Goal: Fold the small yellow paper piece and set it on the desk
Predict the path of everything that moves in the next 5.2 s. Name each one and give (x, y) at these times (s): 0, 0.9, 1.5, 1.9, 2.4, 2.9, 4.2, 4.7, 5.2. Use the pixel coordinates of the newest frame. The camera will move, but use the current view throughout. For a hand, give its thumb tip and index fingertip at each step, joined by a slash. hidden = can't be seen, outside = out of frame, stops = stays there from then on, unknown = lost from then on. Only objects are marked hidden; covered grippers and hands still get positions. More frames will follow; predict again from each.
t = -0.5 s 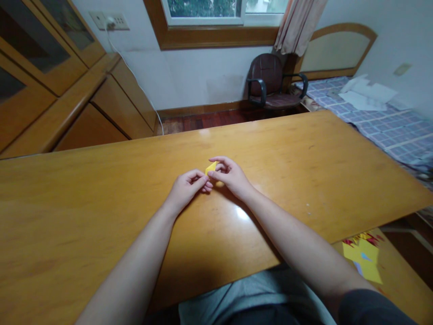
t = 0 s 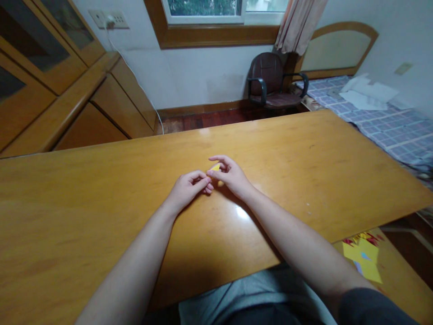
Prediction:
left hand: (212, 180)/(210, 185) (209, 177)/(206, 182) (206, 175)/(204, 179) (208, 174)/(205, 179) (209, 176)/(207, 180) (210, 179)/(208, 183) (210, 179)/(208, 183) (206, 175)/(203, 179) (205, 174)/(203, 178)

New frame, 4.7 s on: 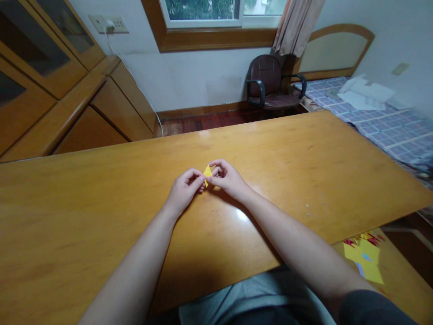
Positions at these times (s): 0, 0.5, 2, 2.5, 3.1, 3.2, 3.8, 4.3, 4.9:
left hand: (206, 177)/(203, 181) (204, 176)/(203, 180) (209, 182)/(207, 186) (211, 185)/(210, 191) (209, 181)/(207, 186) (208, 180)/(207, 184) (205, 176)/(202, 180) (204, 175)/(202, 179) (206, 176)/(205, 182)
right hand: (207, 180)/(210, 168) (207, 178)/(211, 167) (208, 175)/(211, 159) (209, 177)/(212, 165) (211, 171)/(213, 161) (211, 173)/(214, 160) (207, 178)/(209, 167) stops

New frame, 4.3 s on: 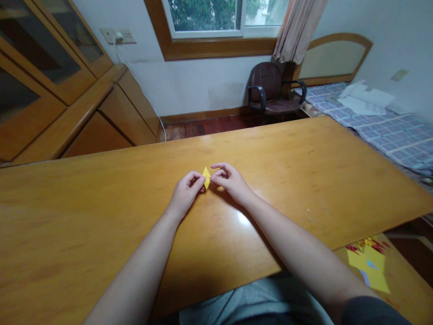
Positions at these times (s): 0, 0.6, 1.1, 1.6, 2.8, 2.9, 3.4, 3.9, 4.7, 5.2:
left hand: (207, 178)/(204, 183) (209, 180)/(207, 186) stops

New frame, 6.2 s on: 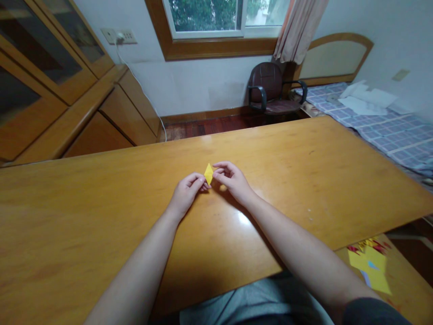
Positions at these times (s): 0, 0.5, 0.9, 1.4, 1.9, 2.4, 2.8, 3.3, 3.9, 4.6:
left hand: (206, 179)/(207, 184) (208, 180)/(207, 186) (212, 183)/(209, 189) (209, 184)/(207, 191) (212, 183)/(209, 189) (210, 184)/(209, 188) (211, 182)/(209, 186) (209, 181)/(208, 184) (204, 176)/(204, 179) (197, 172)/(198, 173)
right hand: (214, 175)/(215, 168) (211, 178)/(213, 171) (212, 178)/(213, 170) (212, 176)/(213, 170) (212, 176)/(214, 169) (213, 176)/(215, 168) (215, 173)/(218, 166) (216, 173)/(220, 161) (210, 181)/(208, 175) (212, 178)/(211, 176)

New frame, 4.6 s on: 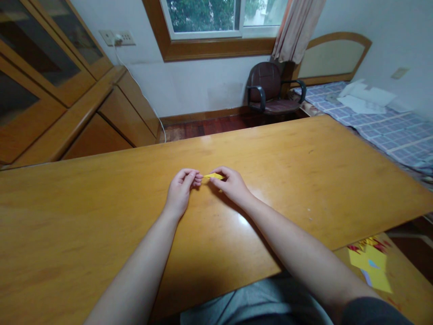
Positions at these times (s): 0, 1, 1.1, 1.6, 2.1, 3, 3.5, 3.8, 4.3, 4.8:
left hand: (196, 173)/(197, 174) (207, 179)/(205, 181) (208, 180)/(205, 183) (210, 183)/(205, 174) (210, 186)/(206, 177) (206, 179)/(204, 175) stops
right hand: (211, 179)/(211, 177) (214, 175)/(216, 164) (214, 174)/(216, 164) (210, 178)/(212, 167) (210, 179)/(212, 169) (212, 177)/(211, 171) (210, 180)/(208, 176) (210, 181)/(210, 178) (209, 184)/(211, 182) (207, 184)/(212, 184)

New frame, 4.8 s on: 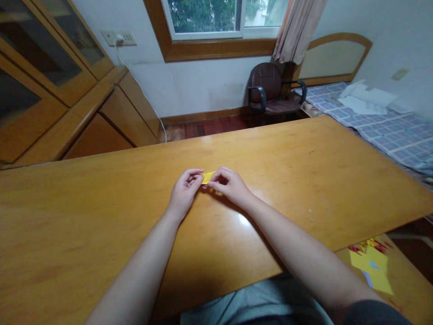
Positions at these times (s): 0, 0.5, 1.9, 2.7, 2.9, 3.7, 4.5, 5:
left hand: (203, 178)/(202, 173) (204, 177)/(202, 173) (207, 179)/(207, 178) stops
right hand: (208, 184)/(212, 184) (211, 182)/(214, 178) (213, 180)/(210, 180) stops

